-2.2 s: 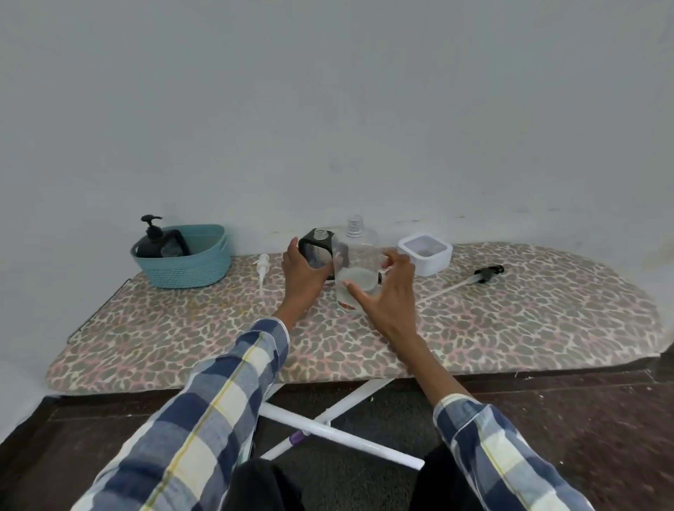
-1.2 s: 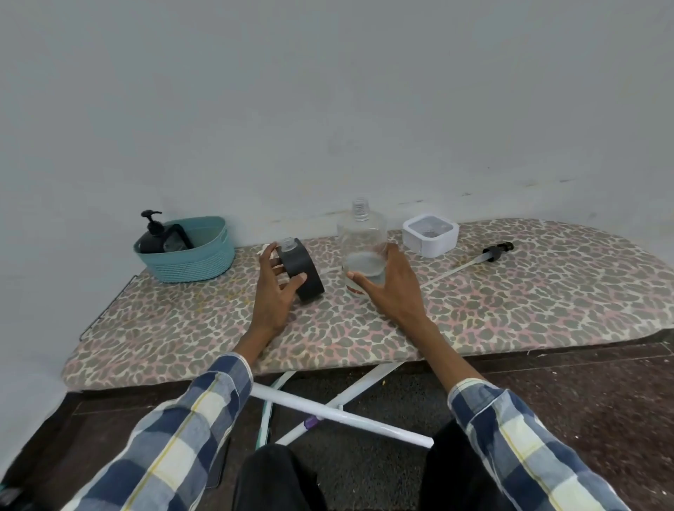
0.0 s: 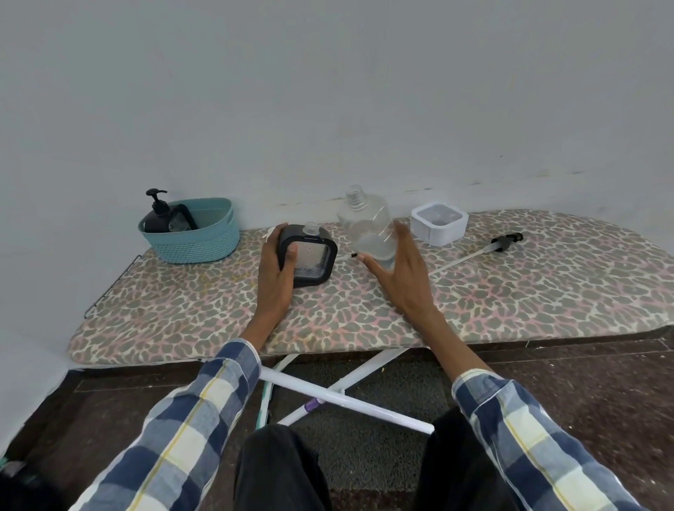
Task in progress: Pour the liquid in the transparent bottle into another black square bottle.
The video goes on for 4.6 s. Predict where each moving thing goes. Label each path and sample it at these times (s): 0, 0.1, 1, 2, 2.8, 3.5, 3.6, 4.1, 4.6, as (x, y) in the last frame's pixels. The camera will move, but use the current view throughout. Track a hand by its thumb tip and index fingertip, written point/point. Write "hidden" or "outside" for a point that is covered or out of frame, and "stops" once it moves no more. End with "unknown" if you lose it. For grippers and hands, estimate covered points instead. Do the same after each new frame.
right hand: (364, 255)/(395, 222) (365, 253)/(391, 224) (379, 248)/(400, 222) (386, 257)/(389, 221) (399, 250)/(385, 210) (401, 245)/(384, 204) (401, 244)/(385, 203) (405, 241)/(383, 202) (405, 238)/(382, 199)

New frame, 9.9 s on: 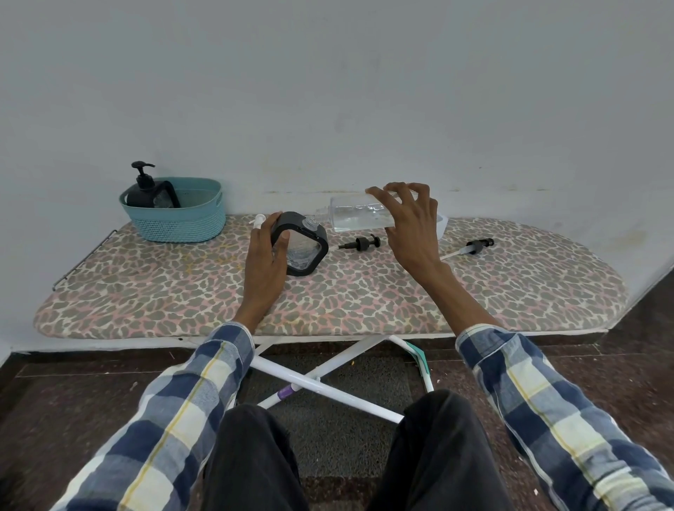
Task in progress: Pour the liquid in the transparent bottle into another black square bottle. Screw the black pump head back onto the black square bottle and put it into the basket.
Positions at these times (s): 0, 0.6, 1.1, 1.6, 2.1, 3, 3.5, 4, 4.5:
transparent plastic bottle: (358, 213) (359, 213) (358, 211) (359, 211) (360, 214) (381, 223) stops
black square bottle: (300, 244) (300, 243) (300, 244) (300, 243) (300, 244) (299, 247) (317, 257) (331, 253) (328, 257)
black pump head: (361, 243) (361, 243) (361, 243) (361, 243) (361, 243) (361, 243) (360, 236) (359, 229) (358, 222)
left hand: (286, 232)/(279, 214) (285, 232)/(277, 215) (285, 231)/(277, 214) (284, 231)/(277, 214) (284, 232)/(277, 215) (280, 231)/(276, 220) (295, 239)/(296, 239) (309, 239)/(309, 246) (313, 226)/(300, 256)
right hand: (400, 231)/(376, 191) (398, 231)/(375, 190) (400, 229)/(374, 190) (401, 228)/(376, 189) (397, 233)/(376, 192) (358, 246)/(390, 231) (316, 257)/(342, 236) (345, 245)/(362, 228) (343, 247)/(357, 230)

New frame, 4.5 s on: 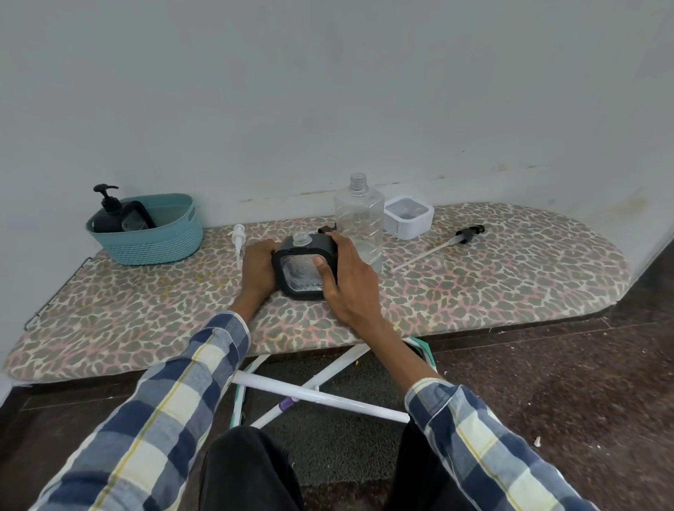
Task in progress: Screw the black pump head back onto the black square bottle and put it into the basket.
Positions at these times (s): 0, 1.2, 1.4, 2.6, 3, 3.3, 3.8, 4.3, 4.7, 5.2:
black square bottle: (305, 267) (298, 267) (296, 266) (283, 258) (286, 259) (285, 259) (285, 260) (284, 259) (283, 259) (274, 261)
black pump head: (326, 230) (268, 236) (267, 237) (248, 182) (272, 221) (268, 222) (261, 224) (268, 224) (264, 226) (250, 228)
left hand: (289, 233)/(280, 266) (266, 245)/(267, 254) (259, 249)/(263, 260) (266, 191)/(265, 183) (286, 231)/(285, 222) (286, 223)/(287, 223) (291, 224)/(282, 226) (277, 218)/(281, 226) (259, 226)/(263, 217) (257, 241)/(259, 222)
right hand: (320, 254)/(335, 234) (306, 260)/(324, 240) (304, 260)/(322, 241) (286, 252)/(306, 234) (286, 252)/(305, 235) (287, 253)/(305, 232) (285, 255)/(304, 233) (286, 254)/(304, 233) (286, 254)/(305, 230) (280, 230)/(284, 211)

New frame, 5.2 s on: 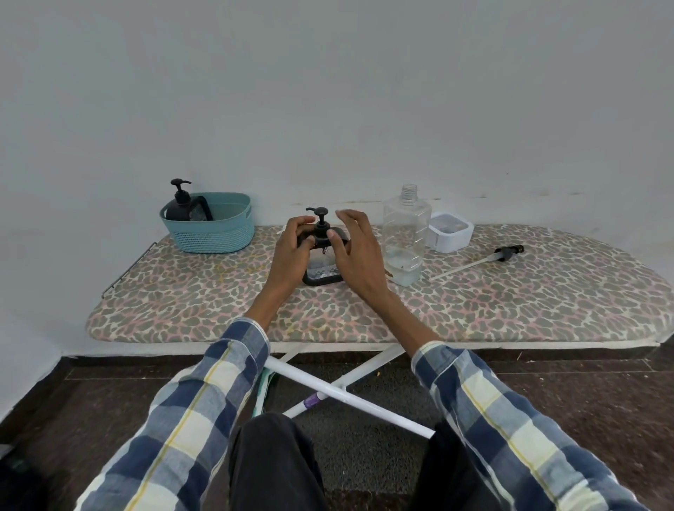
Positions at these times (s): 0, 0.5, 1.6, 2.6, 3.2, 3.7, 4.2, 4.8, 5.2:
black square bottle: (323, 258) (321, 258) (323, 260) (324, 260) (322, 260) (321, 260) (322, 261) (313, 257) (283, 228)
black pump head: (320, 221) (317, 217) (320, 220) (319, 220) (319, 220) (318, 222) (321, 222) (317, 220) (283, 191)
left hand: (309, 239)/(313, 222) (312, 237)/(312, 234) (303, 240)/(311, 237) (303, 239)/(311, 236) (303, 239)/(308, 240) (305, 239)/(309, 241) (305, 240)/(309, 242) (288, 243)/(296, 252) (221, 237)/(203, 223)
right hand: (333, 230)/(338, 214) (316, 230)/(322, 220) (306, 232)/(319, 225) (323, 235)/(327, 223) (312, 229)/(323, 218) (317, 229)/(330, 217) (316, 231)/(323, 224) (293, 258)/(327, 227) (266, 235)/(294, 197)

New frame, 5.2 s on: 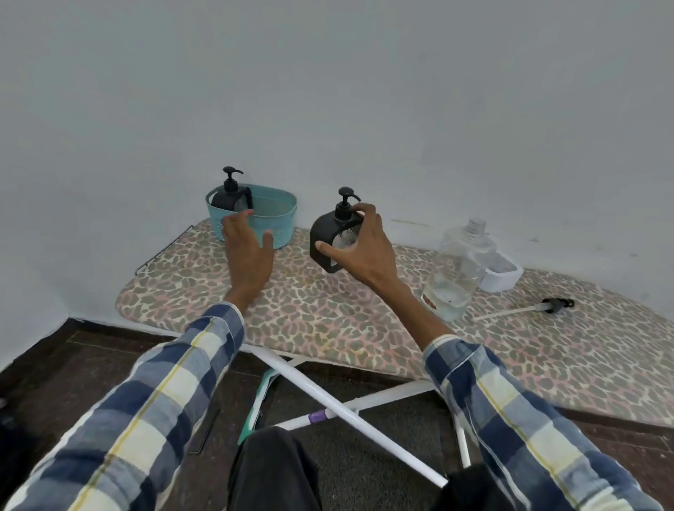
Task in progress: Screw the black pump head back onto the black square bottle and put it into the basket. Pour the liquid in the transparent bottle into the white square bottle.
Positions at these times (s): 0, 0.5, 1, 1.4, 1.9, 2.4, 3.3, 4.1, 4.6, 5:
transparent plastic bottle: (459, 271) (459, 271) (459, 271) (459, 271) (459, 271) (459, 271) (459, 271) (459, 271) (459, 271) (452, 251)
black square bottle: (336, 239) (267, 182) (252, 202) stops
black pump head: (345, 202) (282, 152) (251, 183) stops
white square bottle: (499, 272) (499, 272) (499, 272) (499, 272) (499, 272) (499, 272) (512, 271) (522, 277) (410, 260) (385, 257)
left hand: (266, 235)/(250, 217) (254, 233)/(229, 211) (258, 243)/(230, 210) (262, 245)/(231, 211) (332, 249)/(325, 235) (475, 302)/(437, 264) (478, 291)/(445, 273) (493, 289)/(462, 261) (387, 255)/(379, 251) (363, 255)/(361, 236)
right hand: (319, 244)/(352, 210) (255, 184)/(286, 153) (246, 216)/(251, 191) (251, 214)/(271, 196) (345, 238)/(344, 219) (533, 273)/(528, 268) (495, 287)/(521, 282) (501, 310)/(530, 303) (442, 295)/(496, 274) (424, 279)/(464, 263)

